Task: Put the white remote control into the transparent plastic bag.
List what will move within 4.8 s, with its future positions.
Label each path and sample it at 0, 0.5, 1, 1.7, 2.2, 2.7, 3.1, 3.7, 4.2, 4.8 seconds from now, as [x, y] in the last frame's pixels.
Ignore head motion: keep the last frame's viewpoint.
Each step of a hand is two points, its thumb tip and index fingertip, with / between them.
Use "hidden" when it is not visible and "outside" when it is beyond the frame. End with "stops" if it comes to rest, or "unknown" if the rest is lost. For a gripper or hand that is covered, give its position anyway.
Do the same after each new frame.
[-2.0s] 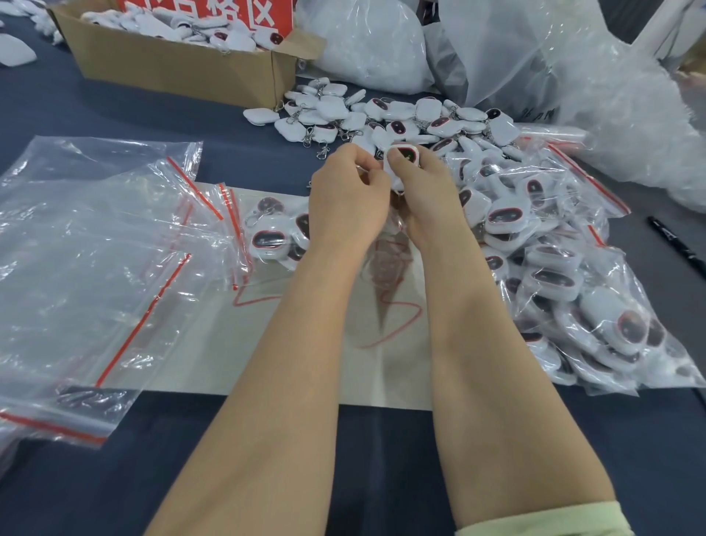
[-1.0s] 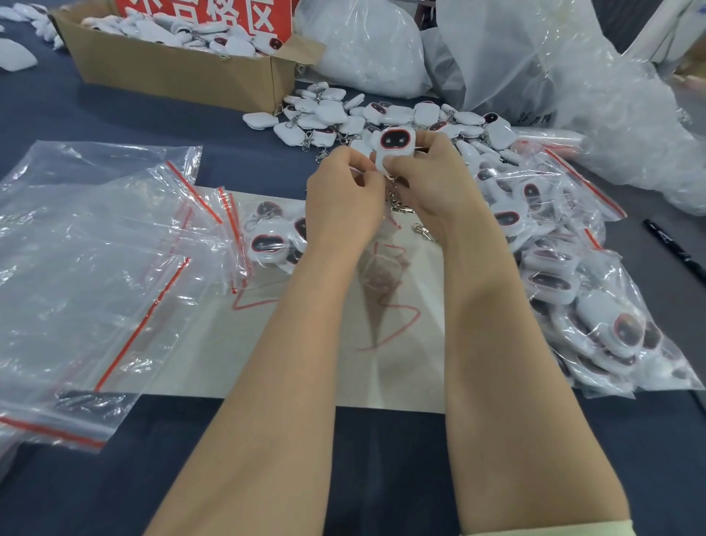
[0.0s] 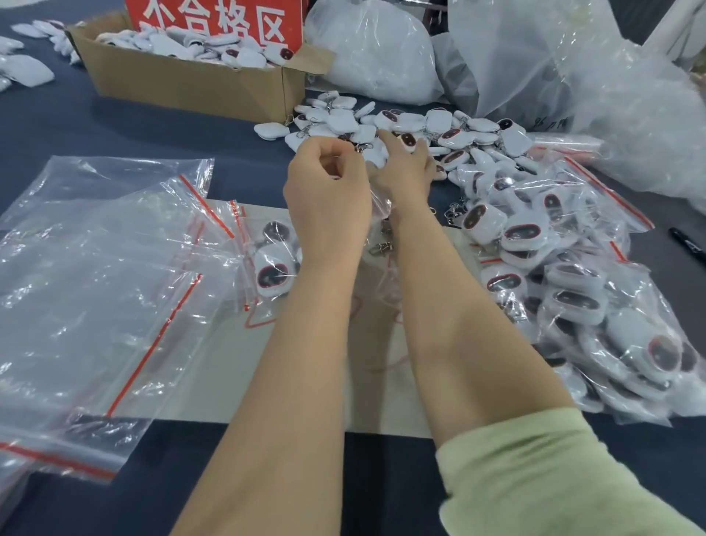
white keychain remote control: hidden hidden [428, 179] [418, 168] [410, 171] [393, 137] hidden hidden hidden hidden
white keychain remote control: hidden hidden [398, 196] hidden hidden hidden hidden hidden [409, 170] [410, 172]
left hand: [345, 153]/[356, 145] [344, 156]/[356, 150] [354, 157]/[363, 154] [359, 159]/[369, 154] [358, 161]/[368, 156] [357, 162]/[357, 146] [365, 133]/[375, 121] [329, 139]/[339, 133] [333, 140]/[345, 135] [341, 145]/[353, 140]
right hand: [370, 165]/[382, 135] [374, 176]/[371, 164] [433, 180]/[442, 171] [405, 161]/[406, 157] [408, 166]/[397, 160] [383, 140]/[408, 126] [378, 191]/[347, 183] [388, 193]/[377, 183] [395, 166]/[396, 160] [411, 159]/[402, 158]

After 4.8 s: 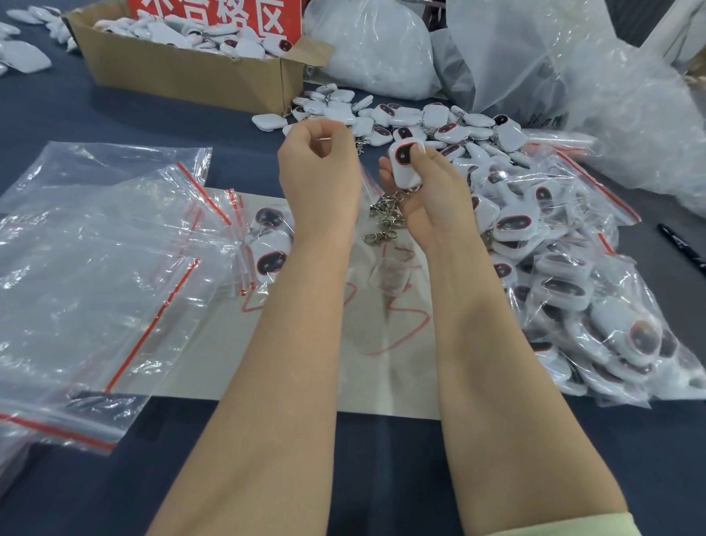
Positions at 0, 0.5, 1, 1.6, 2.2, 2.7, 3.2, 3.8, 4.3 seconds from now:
white keychain remote control: [406, 164] [383, 134] hidden hidden hidden hidden hidden hidden hidden
white keychain remote control: hidden hidden hidden hidden hidden [413, 141] [402, 153] [403, 156] [410, 126]
left hand: [338, 134]/[350, 129] [341, 135]/[351, 130] [351, 125]/[362, 114] [359, 148]/[370, 138] [360, 148]/[371, 138] [359, 144]/[369, 136] [361, 146]/[372, 137] [361, 146]/[373, 137] [352, 145]/[366, 133]
right hand: [407, 151]/[399, 149] [382, 142]/[391, 127] [395, 137]/[378, 140] [400, 178]/[414, 167] [407, 176]/[406, 160] [412, 136]/[417, 140] [399, 150]/[397, 138] [394, 164]/[407, 140] [403, 128]/[414, 107]

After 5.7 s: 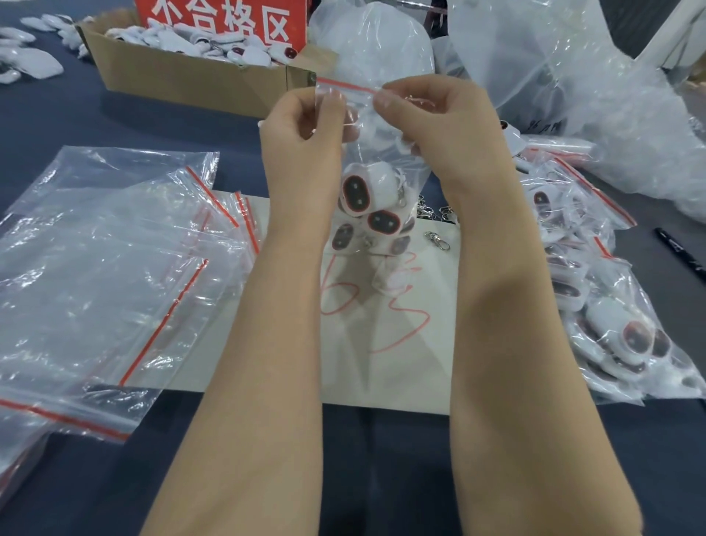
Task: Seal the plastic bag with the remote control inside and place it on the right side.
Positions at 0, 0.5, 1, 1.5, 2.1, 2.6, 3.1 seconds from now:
small clear zip bag with red seal: [375, 177] [377, 187] [373, 175] [359, 177] [357, 176] [405, 146] [466, 214]
white keychain remote control: [368, 188] [371, 193] [361, 190] [353, 202] [358, 199] [385, 163] hidden
left hand: [329, 98]/[343, 109] [348, 98]/[362, 104] [319, 95]/[327, 107] [354, 113]/[353, 125] [286, 125]/[309, 129] [432, 142]/[395, 177] [468, 196]/[471, 219]
right hand: [375, 94]/[381, 92] [362, 94]/[359, 107] [405, 118]/[402, 130] [375, 116]/[378, 125] [413, 112]/[396, 132] [475, 87]/[452, 104] [503, 128]/[510, 121]

